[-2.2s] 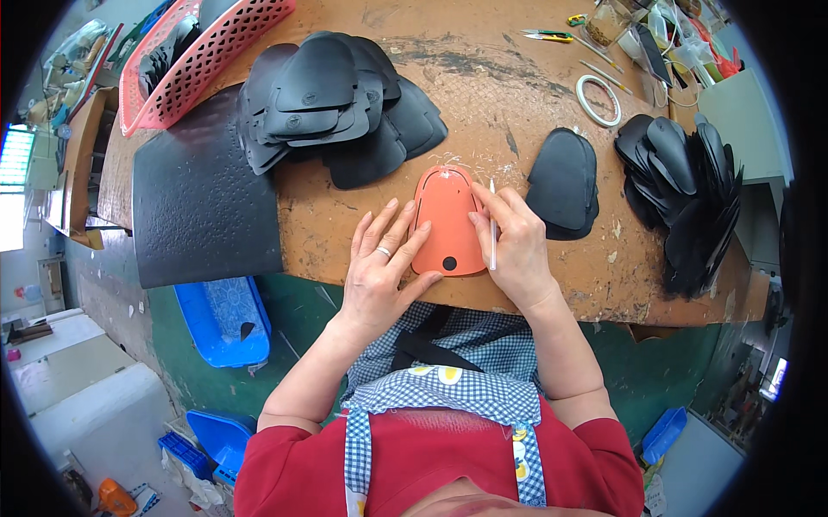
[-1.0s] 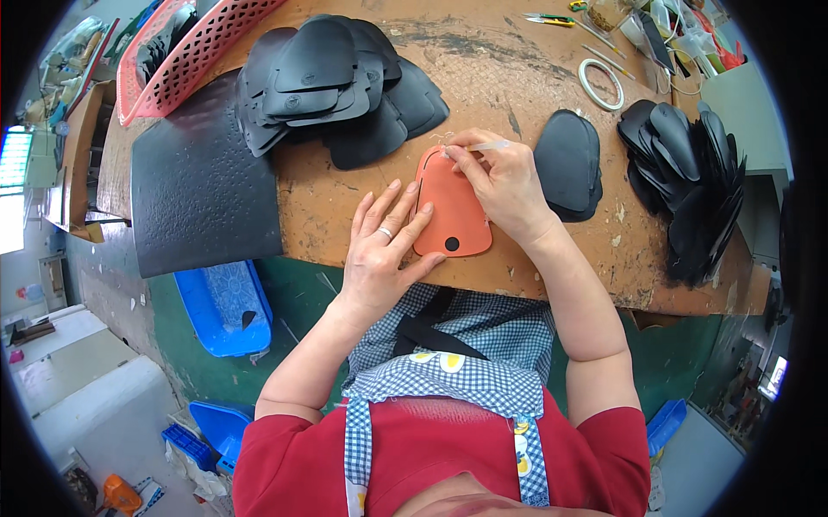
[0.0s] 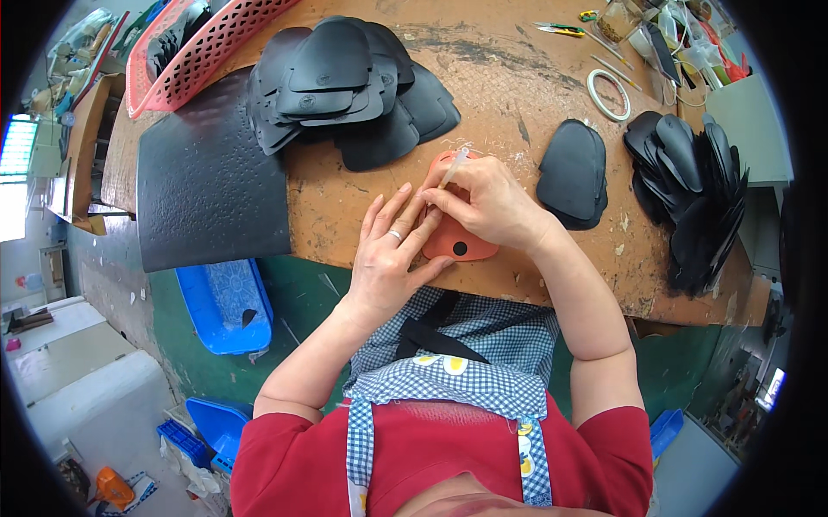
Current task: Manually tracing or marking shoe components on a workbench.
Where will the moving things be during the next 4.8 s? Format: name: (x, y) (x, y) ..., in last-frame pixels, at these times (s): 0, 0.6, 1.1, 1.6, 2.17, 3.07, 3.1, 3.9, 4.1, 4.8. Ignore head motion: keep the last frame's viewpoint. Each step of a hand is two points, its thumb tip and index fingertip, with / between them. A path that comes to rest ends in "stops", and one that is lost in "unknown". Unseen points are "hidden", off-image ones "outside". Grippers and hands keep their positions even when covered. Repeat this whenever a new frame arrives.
orange tracing template: (458, 211) (461, 207) (458, 206) (456, 204) (597, 187) (527, 208) (509, 212) (457, 209) stops
white marking pen: (446, 177) (502, 148) (527, 228) (492, 207) (631, 215) (600, 242) (584, 241) (496, 209) (496, 211) (505, 164)
black leather shoe piece: hidden hidden hidden (458, 209) (573, 164) stops
black leather shoe piece: (330, 56) (330, 56) (330, 56) (330, 52) (330, 54) (451, 202) (446, 200) hidden hidden hidden
left hand: (440, 261)/(441, 211) (442, 262)/(441, 212) (437, 259)/(436, 211) (334, 70)/(287, 49) (330, 71)/(290, 44) (424, 217)/(414, 208) (422, 222)/(412, 209) (442, 266)/(436, 217) stops
right hand: (432, 193)/(435, 189) (480, 149)/(476, 152) (498, 217)/(498, 215) (472, 213)/(499, 181) (629, 190)/(630, 183) (574, 211)/(566, 200) (556, 214)/(548, 203) (483, 192)/(483, 172) (484, 193)/(484, 174) (478, 161)/(474, 161)

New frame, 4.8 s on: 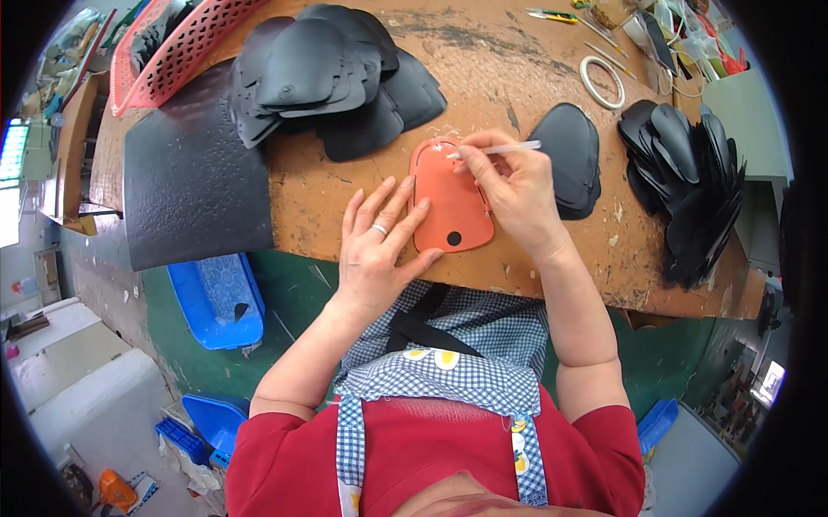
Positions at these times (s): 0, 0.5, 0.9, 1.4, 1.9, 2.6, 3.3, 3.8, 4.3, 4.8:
orange tracing template: (450, 196) (452, 199) (449, 198) (452, 201) (454, 197) (447, 198) (597, 162) (465, 204) (453, 210) (453, 211)
white marking pen: (494, 150) (470, 133) (451, 169) (431, 152) (487, 138) (502, 171) (635, 186) (527, 218) (498, 201) (494, 203)
black leather shoe piece: (299, 62) (299, 62) (299, 62) (299, 62) (299, 62) (299, 62) (313, 59) (429, 182) hidden hidden
left hand: (427, 251)/(424, 202) (432, 255)/(428, 204) (433, 252)/(428, 202) (433, 253)/(429, 203) (434, 254)/(430, 204) (374, 143)/(357, 101) (295, 89)/(265, 72) (403, 225)/(392, 219) (440, 271)/(435, 212) (437, 271)/(434, 216)
right hand: (466, 146)/(462, 146) (444, 137)/(447, 139) (432, 171)/(433, 164) (415, 170)/(422, 167) (463, 138)/(465, 142) (463, 203)/(487, 168) (630, 172)/(630, 167) (502, 207)/(497, 196) (483, 195)/(480, 170) (483, 193)/(479, 173)

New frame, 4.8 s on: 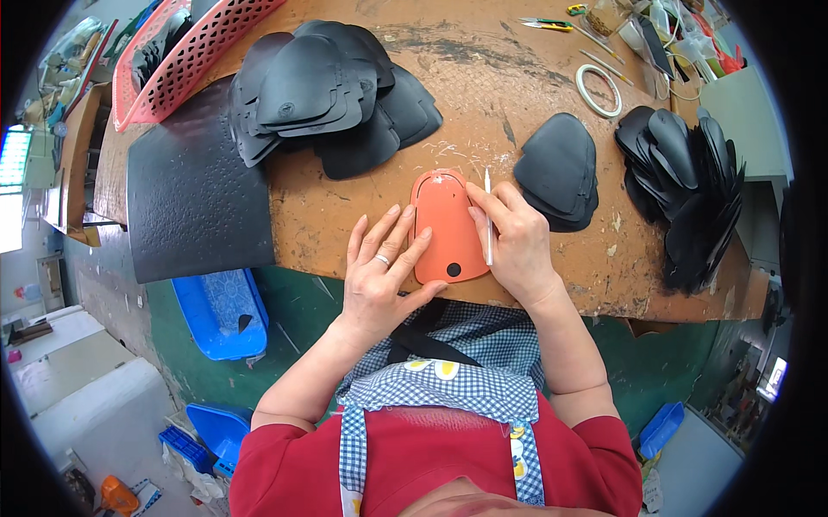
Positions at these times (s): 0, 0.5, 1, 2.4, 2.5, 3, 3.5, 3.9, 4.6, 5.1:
orange tracing template: (448, 226) (449, 223) (451, 225) (450, 222) (447, 221) (446, 228) (594, 195) (466, 227) (444, 228) (445, 225)
white marking pen: (488, 217) (495, 176) (460, 171) (518, 241) (518, 241) (491, 217) (642, 221) (528, 229) (488, 213) (553, 178)
black leather shoe piece: (299, 80) (299, 80) (299, 80) (299, 80) (299, 80) (313, 71) (303, 86) (423, 213) hidden hidden
left hand: (433, 285)/(429, 232) (431, 280)/(427, 227) (435, 281)/(429, 229) (435, 281)/(429, 229) (433, 281)/(427, 230) (308, 90)/(259, 76) (287, 106)/(267, 94) (400, 233)/(388, 207) unknown
right hand: (477, 208)/(472, 188) (467, 177)/(462, 170) (441, 170)/(444, 164) (493, 229)/(494, 230) (495, 231)/(497, 230) (462, 228)/(483, 198) (630, 193)/(625, 186) (503, 213)/(498, 198) (472, 208)/(470, 188) (517, 168)/(506, 159)

